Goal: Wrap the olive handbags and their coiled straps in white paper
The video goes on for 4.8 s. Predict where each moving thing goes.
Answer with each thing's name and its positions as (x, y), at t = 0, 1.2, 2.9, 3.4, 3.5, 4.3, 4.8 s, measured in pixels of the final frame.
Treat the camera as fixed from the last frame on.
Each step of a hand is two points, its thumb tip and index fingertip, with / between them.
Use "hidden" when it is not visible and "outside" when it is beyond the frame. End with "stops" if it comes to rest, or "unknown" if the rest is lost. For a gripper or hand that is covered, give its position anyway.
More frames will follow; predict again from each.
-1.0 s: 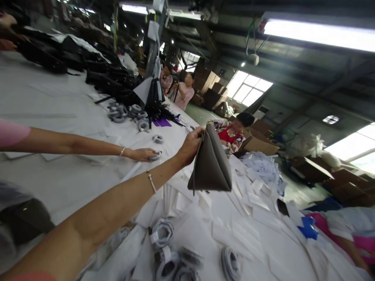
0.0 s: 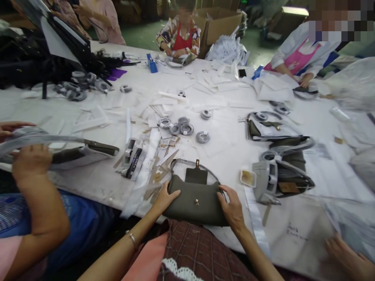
olive handbag: (196, 201) (200, 199) hidden (200, 187) (200, 184) stops
white wrapping paper sheet: hidden hidden (214, 122) (204, 172) (204, 183) stops
left hand: (177, 191)/(171, 180) (191, 209)/(197, 196) unknown
right hand: (219, 193)/(219, 187) (200, 199)/(200, 202) (221, 119)/(223, 121) (216, 185)/(203, 180) (214, 198)/(199, 189) (207, 205)/(200, 194) (206, 188)/(204, 188)

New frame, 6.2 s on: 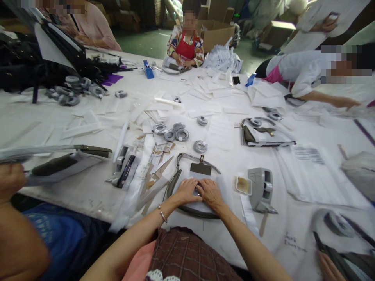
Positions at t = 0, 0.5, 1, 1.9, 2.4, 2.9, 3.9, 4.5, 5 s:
olive handbag: (196, 191) (196, 191) (197, 196) (196, 195) (195, 197) (194, 197) (196, 203) (195, 201) (197, 199)
left hand: (200, 196)/(198, 183) (196, 183)/(194, 179) (196, 182)/(192, 183) (192, 190)/(196, 193) (195, 204)/(200, 204) (194, 209)/(201, 205) (195, 227)/(199, 213) (191, 208)/(186, 205) (170, 153)/(172, 150)
right hand: (198, 186)/(196, 182) (201, 181)/(202, 176) (205, 176)/(207, 169) (198, 197)/(202, 194) (202, 199)/(202, 195) (203, 197)/(202, 195) (198, 205)/(195, 206) (201, 202)/(199, 205) (203, 207)/(199, 204)

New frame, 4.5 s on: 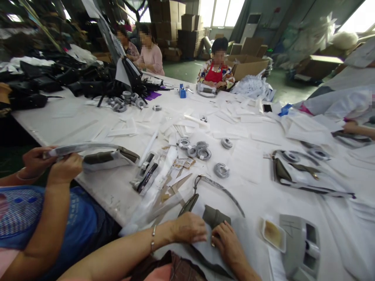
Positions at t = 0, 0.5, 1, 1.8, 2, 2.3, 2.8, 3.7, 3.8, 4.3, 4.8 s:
olive handbag: (210, 233) (211, 231) (212, 227) (204, 221) (204, 221) (208, 222) (207, 216) (205, 219) (206, 219) (208, 223) (208, 227)
small paper strip with brown tape: hidden hidden (189, 160) (194, 205) (205, 207) (212, 201) (202, 192) (195, 185) (194, 185) (194, 187) (192, 189)
left hand: (205, 240)/(200, 233) (190, 168)/(192, 167) (189, 165)/(188, 167) (199, 193)/(198, 194) (192, 186)/(193, 186) (192, 187)/(196, 186) unknown
right hand: (217, 237)/(213, 240) (219, 244)/(214, 238) (218, 217)/(216, 215) (205, 194)/(206, 202) (208, 183)/(211, 191) (205, 189)/(206, 192) (196, 185)/(196, 188) (197, 181)/(198, 185) (193, 182)/(195, 186) (193, 187)/(193, 182) (191, 182)/(191, 186)

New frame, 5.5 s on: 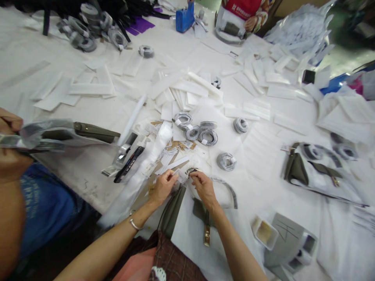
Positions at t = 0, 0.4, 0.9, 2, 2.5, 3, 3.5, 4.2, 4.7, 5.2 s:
coiled strap in white wrap: (226, 161) (226, 161) (227, 168) (208, 186) (209, 188) (210, 187) (208, 188) (209, 192) (208, 189) (203, 190)
small paper strip with brown tape: hidden hidden hidden hidden (175, 160) (217, 183) (214, 198) (211, 187) (208, 179) (209, 172)
left hand: (177, 174)/(175, 178) (169, 168)/(170, 165) (195, 170)/(197, 171) (182, 163)/(183, 161) (179, 153)/(180, 155) (208, 183)/(209, 179) (207, 183)/(208, 175) (212, 187)/(213, 183) (216, 177)/(206, 181) (207, 172)/(206, 172)
right hand: (194, 176)/(192, 175) (221, 163)/(221, 159) (233, 169)/(234, 162) (212, 182)/(211, 177) (213, 180)/(211, 173) (226, 202)/(222, 196) (221, 210)/(217, 207) (219, 191)/(212, 190) (218, 190)/(211, 189) (213, 189)/(207, 186)

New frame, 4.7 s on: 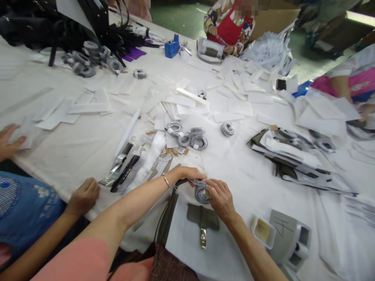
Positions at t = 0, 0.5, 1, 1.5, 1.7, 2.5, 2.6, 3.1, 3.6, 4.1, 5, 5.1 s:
small paper strip with brown tape: (201, 181) (202, 175) (201, 176) (202, 170) (201, 170) (201, 175) (202, 176) (202, 176) (200, 179) (200, 179) hidden hidden
left hand: (208, 178)/(199, 183) (200, 175)/(199, 175) (202, 181)/(198, 183) (206, 181)/(198, 182) (204, 182)/(198, 182) (201, 177)/(197, 180) (201, 177)/(198, 179) (200, 175)/(199, 176) (199, 176)/(198, 180) (198, 180)/(198, 180) (200, 183)/(201, 181) (199, 184)/(201, 181)
right hand: (210, 190)/(204, 190) (206, 190)/(200, 188) (205, 198)/(201, 188) (208, 196)/(206, 187) (209, 195)/(204, 189) (205, 188)/(201, 188) (205, 187)/(202, 187) (205, 185)/(201, 186) (203, 179)/(203, 182) (203, 179)/(202, 180) (207, 190)/(200, 181) (206, 189)/(200, 181)

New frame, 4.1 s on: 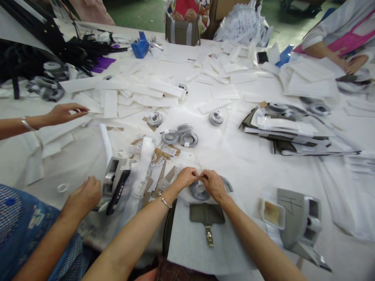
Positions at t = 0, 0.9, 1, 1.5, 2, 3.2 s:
white wrapping paper sheet: (209, 237) (209, 237) (209, 237) (213, 242) (214, 244) (213, 239)
right hand: (201, 177)/(200, 178) (207, 187)/(198, 179) (206, 187)/(199, 179) (273, 221)/(268, 211) (328, 260)/(316, 248) outside

